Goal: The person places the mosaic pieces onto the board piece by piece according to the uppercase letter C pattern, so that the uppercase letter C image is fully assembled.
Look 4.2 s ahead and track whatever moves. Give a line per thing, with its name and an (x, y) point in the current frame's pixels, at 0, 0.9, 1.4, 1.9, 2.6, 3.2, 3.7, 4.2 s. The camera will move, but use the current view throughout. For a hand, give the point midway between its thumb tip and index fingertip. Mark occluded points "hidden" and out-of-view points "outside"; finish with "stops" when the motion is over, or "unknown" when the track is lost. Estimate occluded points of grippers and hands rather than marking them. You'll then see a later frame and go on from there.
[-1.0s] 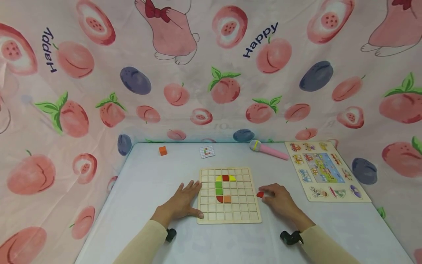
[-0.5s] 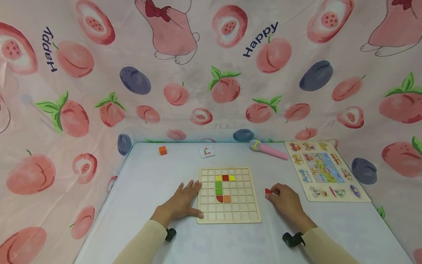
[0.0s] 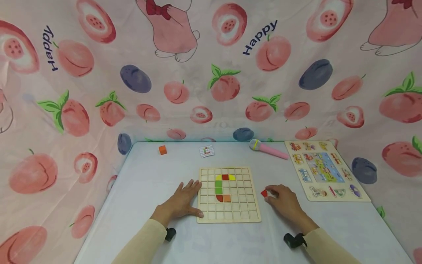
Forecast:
red quarter-circle mosaic piece: (264, 194) (266, 194) (266, 193) (266, 191) (262, 186) (247, 189) (235, 197) (234, 198)
right hand: (267, 194) (265, 195) (267, 195) (267, 192) (264, 186) (248, 189) (236, 198) (235, 198)

